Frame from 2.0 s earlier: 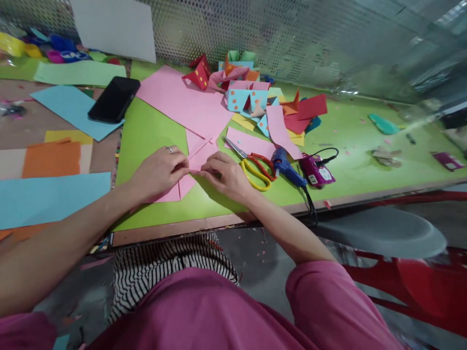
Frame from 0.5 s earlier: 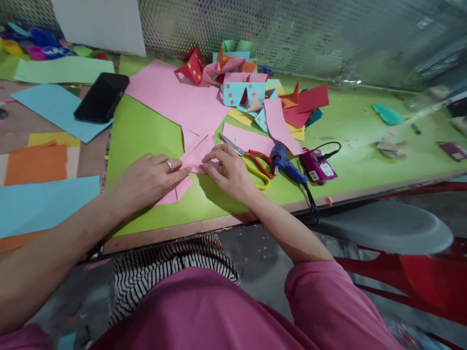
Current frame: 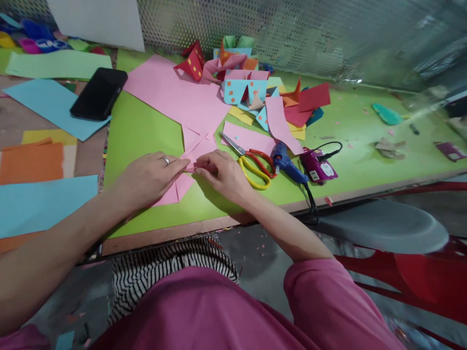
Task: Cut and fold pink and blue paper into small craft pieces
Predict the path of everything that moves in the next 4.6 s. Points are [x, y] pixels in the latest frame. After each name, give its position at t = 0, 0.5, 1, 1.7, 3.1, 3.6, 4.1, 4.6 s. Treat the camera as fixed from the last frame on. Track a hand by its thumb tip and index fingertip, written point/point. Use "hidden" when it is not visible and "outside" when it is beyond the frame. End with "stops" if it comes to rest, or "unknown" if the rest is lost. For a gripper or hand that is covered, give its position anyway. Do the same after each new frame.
folded pink paper piece: [187, 169] [188, 176] [189, 174] [184, 174] [187, 177] [187, 178] [184, 183] [182, 177]
left hand: [179, 172]/[187, 167] [188, 169]/[183, 171] [186, 167]/[182, 170] [183, 168]/[177, 170] [182, 173]/[189, 173] [180, 180]/[188, 175] [170, 177]/[185, 174] [176, 182]/[179, 172]
right hand: [197, 168]/[196, 168] [192, 171]/[196, 173] [193, 166]/[200, 170] [193, 165]/[198, 170] [193, 168]/[196, 170] [197, 175]/[190, 174] [198, 177]/[192, 173] [201, 176]/[193, 167]

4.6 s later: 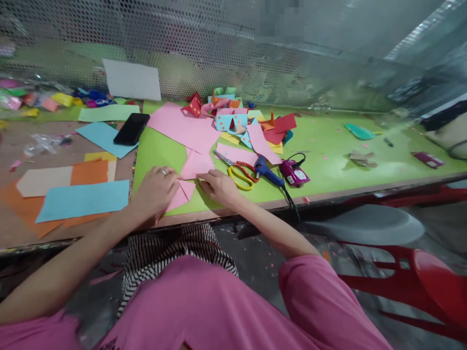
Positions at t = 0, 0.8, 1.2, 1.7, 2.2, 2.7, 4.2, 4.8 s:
folded pink paper piece: [186, 182] [176, 183] [170, 177] [174, 176] [173, 180] [183, 188] stops
left hand: [182, 183]/[184, 178] [164, 191]/[165, 195] [161, 184]/[163, 191] [162, 181]/[169, 185] [156, 189]/[171, 188] [174, 185]/[173, 185] [170, 182]/[166, 186] [169, 174]/[165, 177]
right hand: [201, 181]/[194, 176] [183, 192]/[184, 186] [176, 190]/[175, 187] [176, 184]/[180, 184] [178, 186]/[180, 187] [179, 183]/[177, 185] [188, 183]/[180, 182] [189, 182]/[180, 182]

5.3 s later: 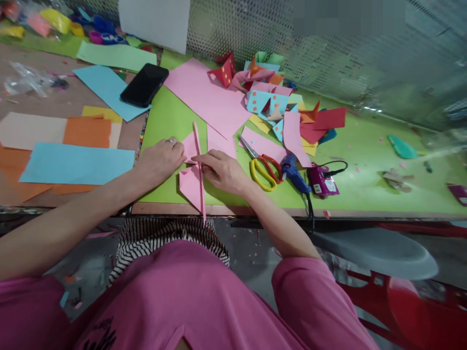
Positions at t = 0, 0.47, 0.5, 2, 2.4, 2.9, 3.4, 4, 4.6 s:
left hand: [183, 155]/[177, 152] [170, 147]/[178, 148] [170, 151]/[180, 151] [170, 167]/[183, 162] [157, 165]/[176, 159] [164, 163]/[179, 160] [182, 176]/[183, 172] [190, 189]/[192, 173] [190, 187]/[191, 172]
right hand: [206, 168]/[191, 160] [205, 168]/[191, 165] [204, 169]/[191, 165] [203, 167]/[192, 165] [204, 167]/[192, 165] [205, 167]/[190, 163] [213, 182]/[207, 177] [212, 168]/[201, 165] [197, 187]/[196, 173]

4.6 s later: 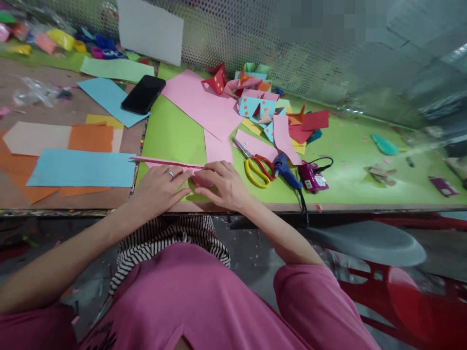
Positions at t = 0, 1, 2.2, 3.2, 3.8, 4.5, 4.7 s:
folded pink paper piece: [194, 172] [207, 120] [207, 120] [192, 168] [191, 175] [191, 168] [188, 167]
left hand: [189, 186]/[190, 172] [182, 146]/[177, 145] [203, 150]/[193, 152] [176, 169]/[187, 164] [183, 198]/[189, 185] [183, 213]/[190, 191] [181, 214]/[191, 190]
right hand: [196, 186]/[194, 173] [225, 118]/[218, 127] [203, 146]/[204, 149] [205, 178]/[197, 174] [202, 201]/[192, 199] [196, 181]/[201, 183] [193, 177]/[198, 180]

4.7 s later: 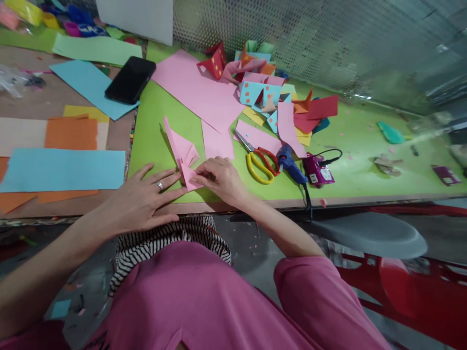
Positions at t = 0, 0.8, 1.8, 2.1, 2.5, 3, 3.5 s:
right hand: [191, 175]/[196, 178] [193, 194]/[194, 193] [184, 185]/[191, 182] [193, 187]/[197, 180] [203, 192]/[196, 188] [207, 200]/[200, 187] [200, 196]/[198, 188]

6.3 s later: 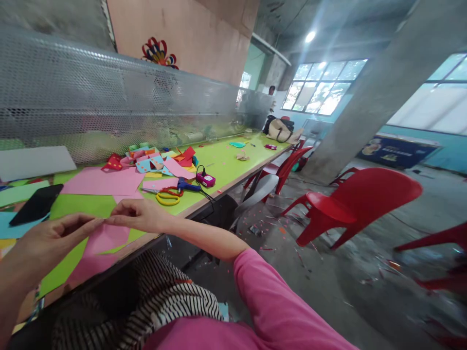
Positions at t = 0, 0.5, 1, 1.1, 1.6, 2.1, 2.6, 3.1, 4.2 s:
folded pink paper piece: [101, 244] [107, 248] [98, 235] [105, 229] [101, 232] [97, 234] [100, 236] stops
right hand: [99, 225]/[114, 223] [108, 230]/[116, 229] [107, 210]/[111, 212] [107, 207]/[113, 211] [110, 208]/[119, 210] [116, 199]/[123, 212] [122, 214]/[129, 217] [122, 216]/[133, 217] [116, 215]/[127, 220]

